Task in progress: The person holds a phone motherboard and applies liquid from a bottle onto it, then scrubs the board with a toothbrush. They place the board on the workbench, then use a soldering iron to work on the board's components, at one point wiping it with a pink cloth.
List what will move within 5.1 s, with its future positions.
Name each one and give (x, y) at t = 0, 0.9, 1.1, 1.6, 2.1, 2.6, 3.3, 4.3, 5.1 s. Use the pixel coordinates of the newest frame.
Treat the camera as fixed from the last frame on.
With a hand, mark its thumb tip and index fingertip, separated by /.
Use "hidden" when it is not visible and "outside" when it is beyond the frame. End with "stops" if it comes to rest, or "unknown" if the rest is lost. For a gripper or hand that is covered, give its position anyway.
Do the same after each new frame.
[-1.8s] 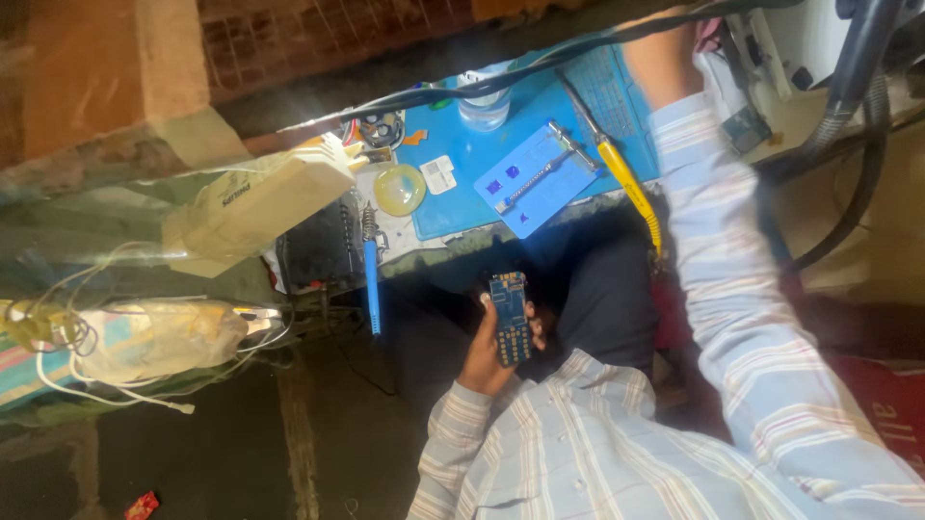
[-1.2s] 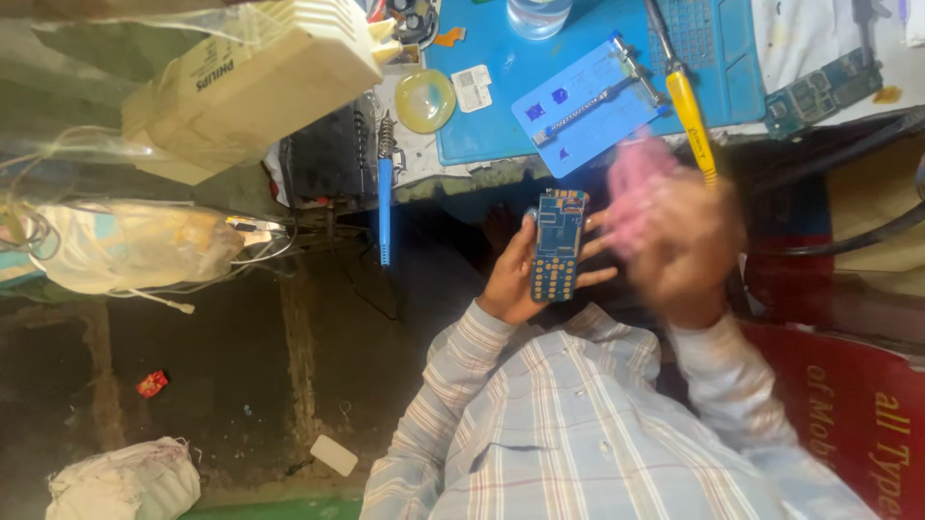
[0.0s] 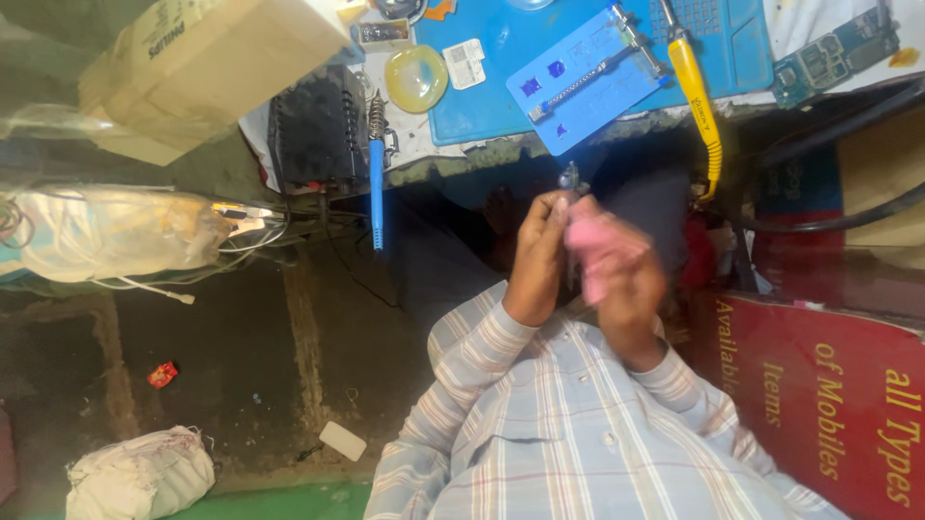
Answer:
blue phone motherboard: (571, 217) (542, 221) (543, 240) (528, 217) (534, 201) (539, 197) (538, 204) (571, 241) (584, 236)
pink cloth: (603, 246) (646, 227) outside outside outside outside stops
teal and yellow toothbrush: hidden hidden hidden hidden (685, 213) (588, 270) (574, 267) (610, 245) (624, 242)
left hand: (560, 207)/(575, 206) (501, 209)/(563, 176) (501, 217)/(559, 185) (473, 194)/(542, 152) (475, 180)/(547, 135) (491, 177)/(558, 135) (489, 188)/(555, 141) (569, 233)/(584, 178) (589, 239)/(613, 213)
right hand: (614, 250)/(597, 243) (663, 229)/(658, 199) outside unknown

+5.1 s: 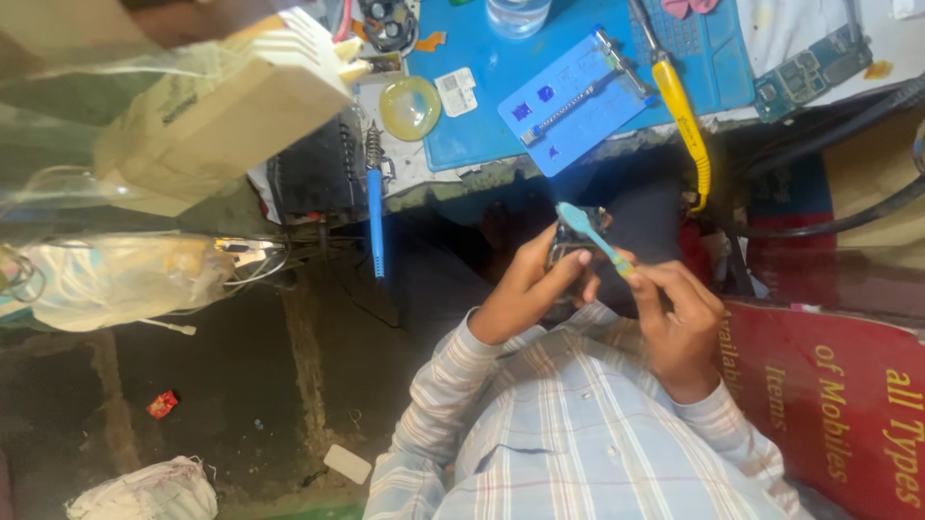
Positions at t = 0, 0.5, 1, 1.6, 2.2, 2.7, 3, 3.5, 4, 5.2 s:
blue phone motherboard: (575, 253) (563, 258) (562, 256) (561, 254) (557, 256) (553, 222) (574, 240) (583, 252) (579, 241) (533, 255)
teal and yellow toothbrush: (614, 257) (620, 256) (610, 255) (592, 286) (603, 265) (634, 275) (611, 334) stops
left hand: (581, 255)/(603, 229) (573, 260)/(596, 241) (568, 258)/(592, 229) (564, 260)/(586, 230) (563, 258)/(587, 220) (558, 250)/(541, 190) (585, 263)/(552, 189) (587, 263)/(548, 206) (578, 251)/(573, 229) (533, 249)/(527, 229)
right hand: (628, 279)/(633, 277) (630, 280)/(634, 276) (617, 282)/(622, 281) (616, 284)/(620, 285) (617, 288)/(621, 284) (646, 312)/(653, 301) (627, 316)/(635, 294) (622, 242)/(633, 232) (571, 272)/(583, 272) (593, 213)/(586, 204)

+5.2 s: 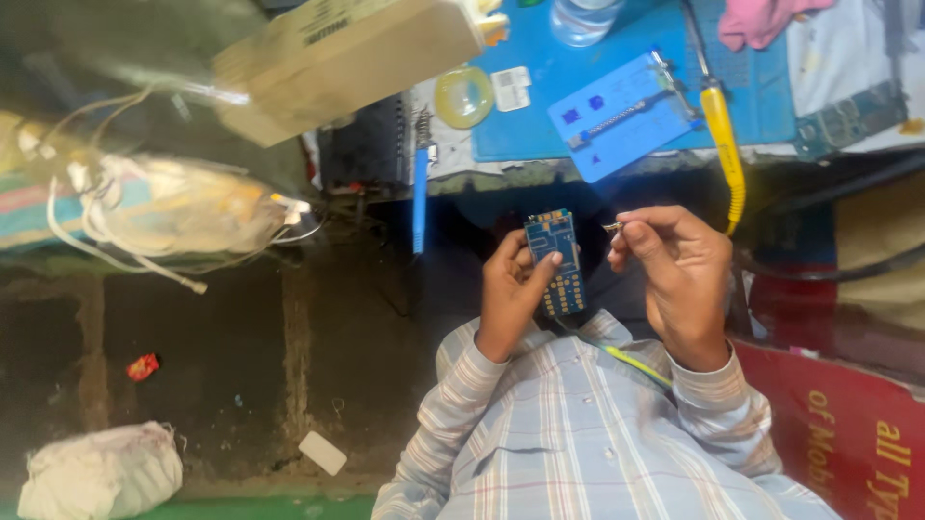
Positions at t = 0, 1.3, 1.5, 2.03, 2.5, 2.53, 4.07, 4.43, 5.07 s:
blue phone motherboard: (555, 263) (509, 264) (518, 267) (566, 259) (557, 261) (560, 261) (554, 256) (554, 253) (574, 264)
small metal pin: (613, 227) hidden hidden (801, 93) (775, 132) (786, 133) hidden hidden hidden
left hand: (556, 256)/(552, 237) (509, 259)/(504, 241) (517, 259)/(513, 243) (567, 252)/(565, 234) (559, 254)/(556, 237) (560, 254)/(559, 238) (555, 249)/(553, 230) (553, 246)/(551, 228) (573, 258)/(572, 234)
right hand: (628, 226)/(621, 217) (512, 49)/(516, 33) (576, 102)/(571, 83) (780, 108)/(791, 104) (776, 142)/(789, 114) (783, 142)/(798, 115) unknown

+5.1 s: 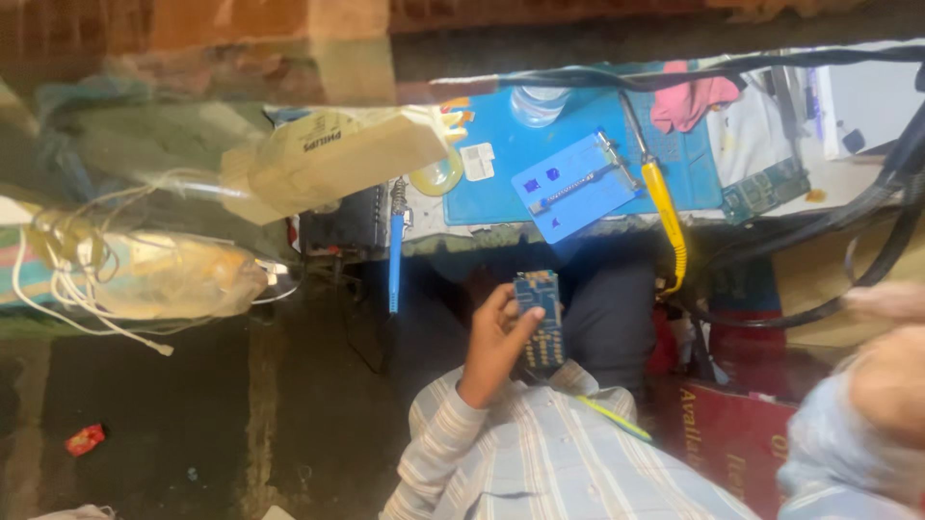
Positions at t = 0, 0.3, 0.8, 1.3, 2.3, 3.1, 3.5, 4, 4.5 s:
blue phone motherboard: (539, 319) (567, 332) (569, 324) (575, 324) (582, 335) (581, 329) (510, 357) (535, 358) (530, 346)
small metal pin: hidden (601, 290) (600, 290) (603, 300) (609, 314) hidden hidden (765, 272) hidden
left hand: (538, 314)/(536, 291) (568, 329)/(564, 287) (579, 329)/(571, 283) (587, 329)/(582, 296) (592, 345)/(590, 310) (587, 335)/(585, 298) (527, 337)/(526, 296) (541, 336)/(542, 297) (537, 326)/(541, 291)

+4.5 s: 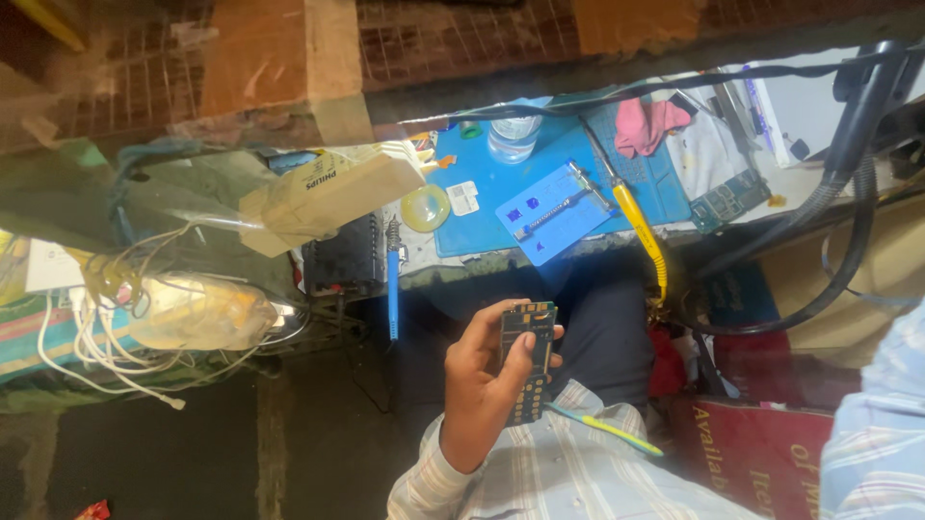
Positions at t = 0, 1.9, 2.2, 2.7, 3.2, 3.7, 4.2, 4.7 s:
blue phone motherboard: (526, 360) (547, 355) (558, 345) (563, 332) (557, 338) (551, 332) (552, 347) (561, 349)
small metal pin: hidden hidden hidden hidden hidden (575, 294) (640, 302) hidden
left hand: (530, 339)/(531, 307) (548, 331)/(550, 299) (559, 337)/(554, 296) (568, 333)/(560, 293) (558, 327)/(554, 287) (559, 333)/(555, 289) (546, 327)/(552, 288) (562, 329)/(563, 290)

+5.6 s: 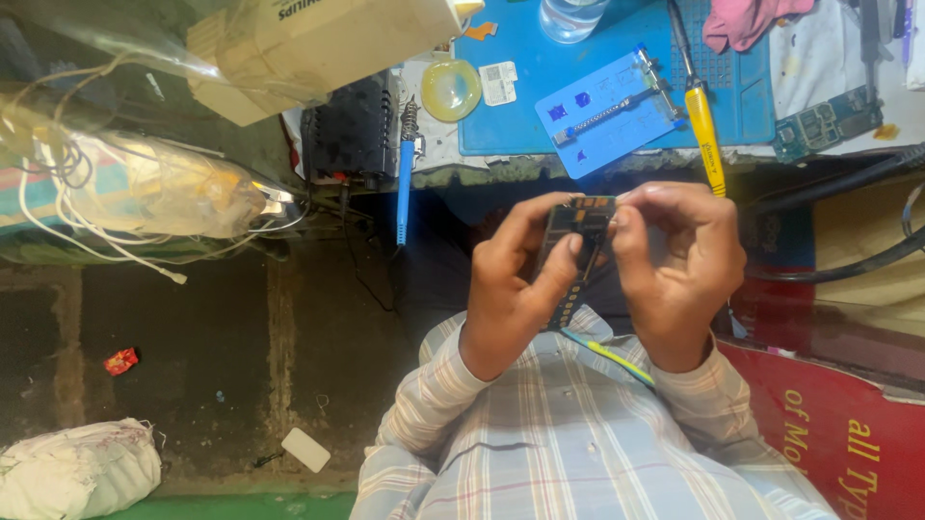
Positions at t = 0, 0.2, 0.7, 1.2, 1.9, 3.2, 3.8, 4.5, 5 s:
blue phone motherboard: (572, 259) (563, 253) (564, 229) (594, 224) (543, 213) (558, 242) (529, 241) (535, 257) (536, 255)
teal and yellow toothbrush: (603, 352) (603, 352) (603, 352) (603, 352) (603, 352) (586, 267) (556, 275) (574, 236) (627, 221)
left hand: (577, 242)/(577, 198) (560, 227)/(561, 186) (516, 201)/(538, 171) (545, 210)/(547, 170) (502, 212)/(549, 171) (523, 229)/(573, 229) (506, 234)/(551, 244) (511, 233)/(553, 239) (526, 237)/(560, 244)
right hand: (622, 213)/(649, 199) (619, 227)/(634, 202) (585, 263)/(583, 250) (622, 247)/(609, 236) (623, 251)/(626, 235) (600, 301)/(606, 256) (586, 291)/(586, 248) (592, 274)/(590, 226) (661, 266)/(643, 214)

